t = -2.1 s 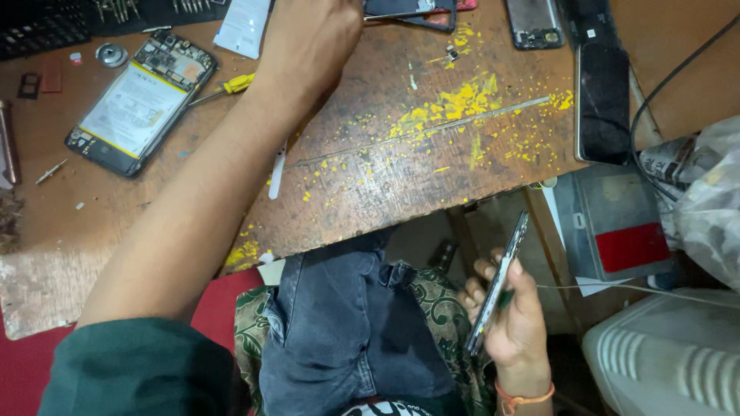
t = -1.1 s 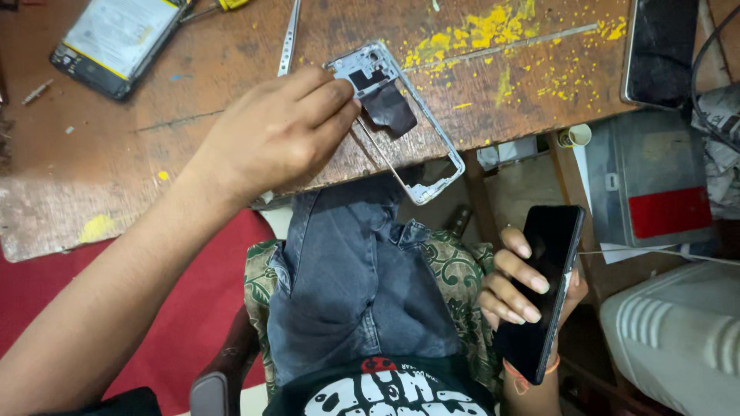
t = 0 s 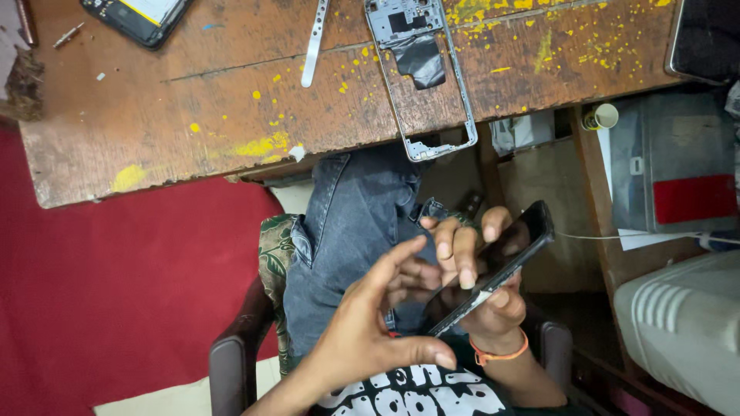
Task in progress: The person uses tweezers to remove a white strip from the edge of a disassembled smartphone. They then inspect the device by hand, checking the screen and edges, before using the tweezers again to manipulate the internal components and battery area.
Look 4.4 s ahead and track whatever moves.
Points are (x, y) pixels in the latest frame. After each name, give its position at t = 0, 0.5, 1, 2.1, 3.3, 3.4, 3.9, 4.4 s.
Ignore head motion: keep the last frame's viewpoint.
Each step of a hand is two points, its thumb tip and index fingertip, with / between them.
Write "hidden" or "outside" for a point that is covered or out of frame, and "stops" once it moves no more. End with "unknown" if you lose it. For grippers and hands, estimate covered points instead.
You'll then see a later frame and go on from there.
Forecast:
black smartphone: (488, 270) (420, 243) (386, 70) (394, 77) (431, 181) (426, 184) (448, 208) (451, 223)
silver phone midframe: (422, 72) (422, 72) (423, 88) (399, 119) (460, 207) (456, 210) (453, 245) (456, 259)
left hand: (446, 368)/(424, 246) (414, 330)/(405, 224) (398, 142)/(349, 71) (405, 151)/(360, 77) (393, 254)/(385, 174) (389, 253)/(384, 175) (410, 280)/(402, 217) (405, 305)/(394, 239)
right hand: (494, 299)/(486, 241) (506, 227)/(478, 179) (436, 157)/(429, 162) (373, 180)/(362, 172) (521, 206)/(503, 102) (514, 210)/(495, 123) (534, 229)/(504, 182) (546, 236)/(502, 204)

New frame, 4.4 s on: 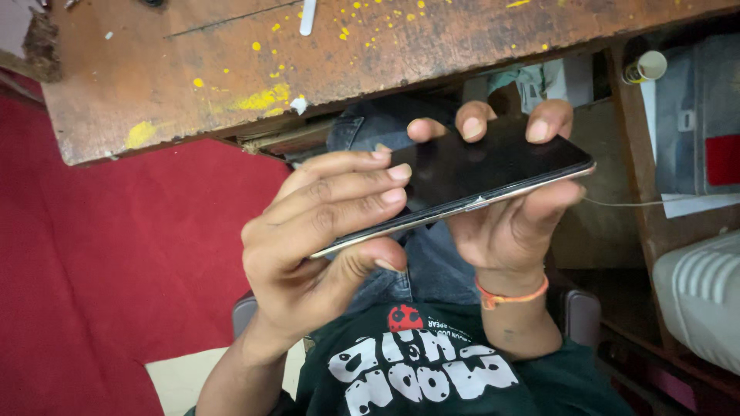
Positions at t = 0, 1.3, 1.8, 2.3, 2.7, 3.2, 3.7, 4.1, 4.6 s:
black smartphone: (460, 177) (385, 189) (386, 188) (389, 186) (386, 181) (381, 177) (377, 199) (382, 198) (383, 196)
silver phone midframe: (460, 210) (385, 203) (388, 204) (392, 199) (384, 183) (379, 174) (379, 213) (385, 221) (388, 217)
left hand: (404, 263)/(394, 192) (381, 209)/(368, 188) (384, 212)/(377, 192) (388, 205)/(379, 189) (357, 197)/(351, 178) (330, 182)/(342, 172) (368, 223)/(356, 198) (388, 227)/(375, 206) (389, 224)/(377, 203)
right hand: (573, 191)/(523, 158) (443, 208)/(437, 186) (423, 215)/(429, 196) (419, 207)/(427, 192) (438, 172)/(438, 164) (441, 158)/(441, 156) (421, 217)/(422, 195) (401, 237)/(412, 214) (410, 229)/(421, 210)

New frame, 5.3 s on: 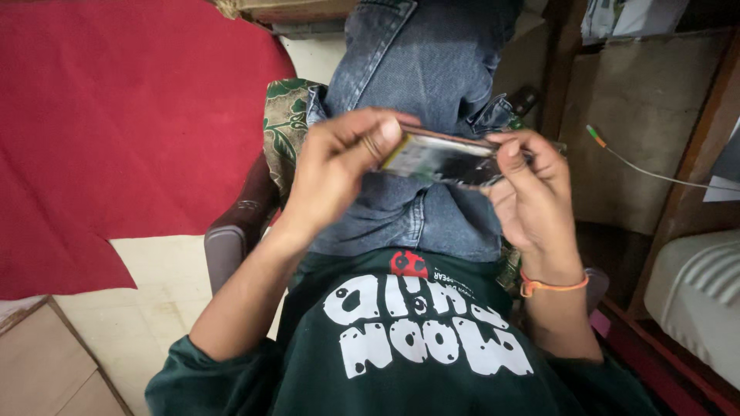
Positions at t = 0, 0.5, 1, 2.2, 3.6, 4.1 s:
black smartphone: (442, 158) (442, 145) (459, 159) (453, 168) (487, 171) (507, 363)
silver phone midframe: (453, 158) (453, 146) (473, 160) (455, 173) (504, 120) (584, 373)
left hand: (393, 122)/(414, 120) (378, 102)/(396, 81) (404, 175)/(408, 149) (443, 175)/(441, 145) (450, 172)/(459, 125) (418, 337)/(498, 286)
right hand: (516, 146)/(496, 143) (522, 106)/(495, 111) (533, 114)/(498, 128) (465, 186)/(480, 163) (581, 255)/(553, 125) outside/(466, 303)

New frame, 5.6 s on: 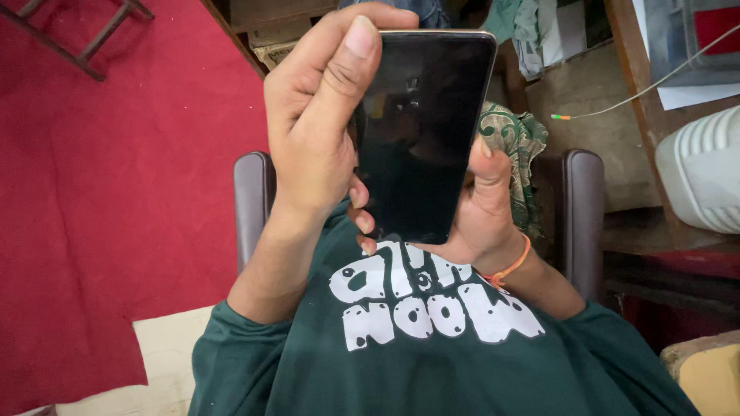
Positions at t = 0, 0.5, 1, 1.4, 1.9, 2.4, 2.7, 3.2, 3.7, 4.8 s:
silver phone midframe: (483, 98) (483, 103) (477, 94) (470, 76) (460, 52) (450, 26) (455, 26) (448, 23) (446, 22) (457, 12)
left hand: (354, 34)/(402, 41) (350, 35)/(402, 49) (341, 32)/(399, 34) (348, 40)/(417, 26) (341, 47)/(410, 33) (339, 41)/(406, 24) (339, 42)/(407, 23) (338, 39)/(405, 21) (336, 39)/(404, 24) (336, 31)/(409, 24)
right hand: (491, 138)/(369, 142) (492, 149)/(361, 148) (487, 134)/(366, 157) (503, 126)/(370, 177) (505, 128)/(368, 167) (507, 128)/(367, 174) (508, 128)/(372, 179) (500, 121)/(370, 174) (498, 121)/(367, 172) (505, 120)/(372, 172)

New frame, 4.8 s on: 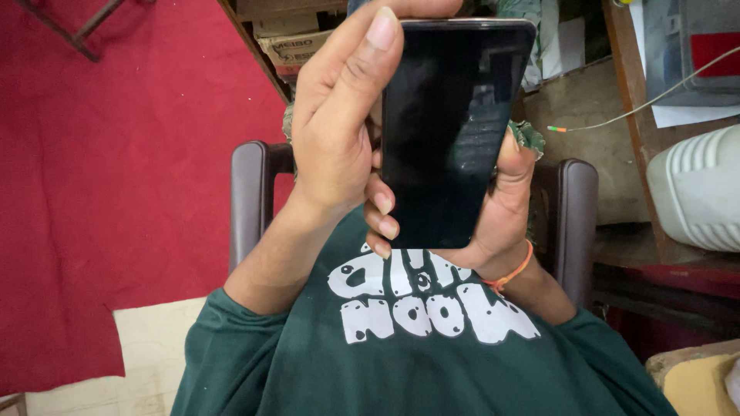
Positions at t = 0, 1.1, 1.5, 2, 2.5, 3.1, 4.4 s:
black smartphone: (447, 133) (479, 77) (481, 86) (483, 85) (491, 81) (483, 85) (489, 90)
silver phone midframe: (486, 21) (536, 62) (542, 67) (546, 74) (552, 71) (543, 74) (554, 80)
left hand: (372, 28)/(439, 29) (504, 155)/(417, 12) (498, 159)/(425, 26) (497, 161)/(429, 27) (496, 158)/(424, 27) (494, 157)/(425, 28) (500, 168)/(440, 25)
right hand: (522, 127)/(389, 169) (461, 187)/(464, 189) (457, 179)/(440, 166) (456, 184)/(442, 158) (459, 187)/(460, 161) (460, 181)/(451, 164) (457, 183)/(442, 186)

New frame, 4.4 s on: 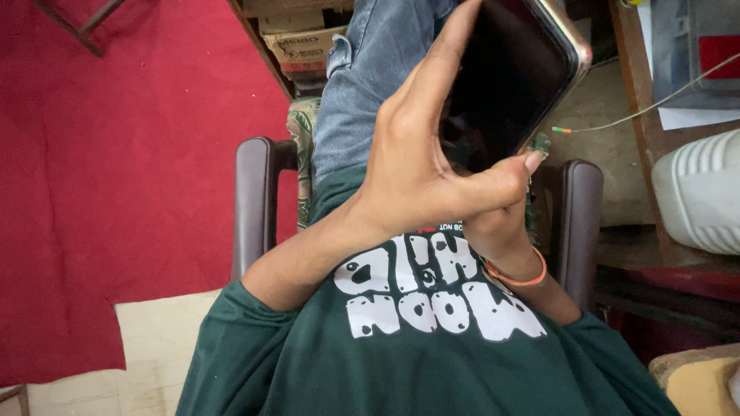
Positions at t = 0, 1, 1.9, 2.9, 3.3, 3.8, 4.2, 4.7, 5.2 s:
black smartphone: (506, 83) (504, 79) (506, 80) (520, 80) (517, 83) (518, 89) (463, 102) outside outside
silver phone midframe: (575, 74) (572, 77) (574, 79) (587, 74) (585, 82) (554, 43) (475, 73) outside outside
left hand: (520, 162)/(464, 12) (521, 160)/(469, 8) (526, 159)/(473, 8) (538, 168)/(477, 38) (535, 168)/(479, 39) (541, 159)/(472, 33) (513, 81)/(456, 8) outside outside
right hand: (468, 179)/(452, 182) (470, 178)/(470, 193) (473, 178)/(469, 193) (473, 178)/(460, 169) (471, 180)/(459, 175) (457, 187)/(442, 156) (443, 184)/(441, 157) outside outside

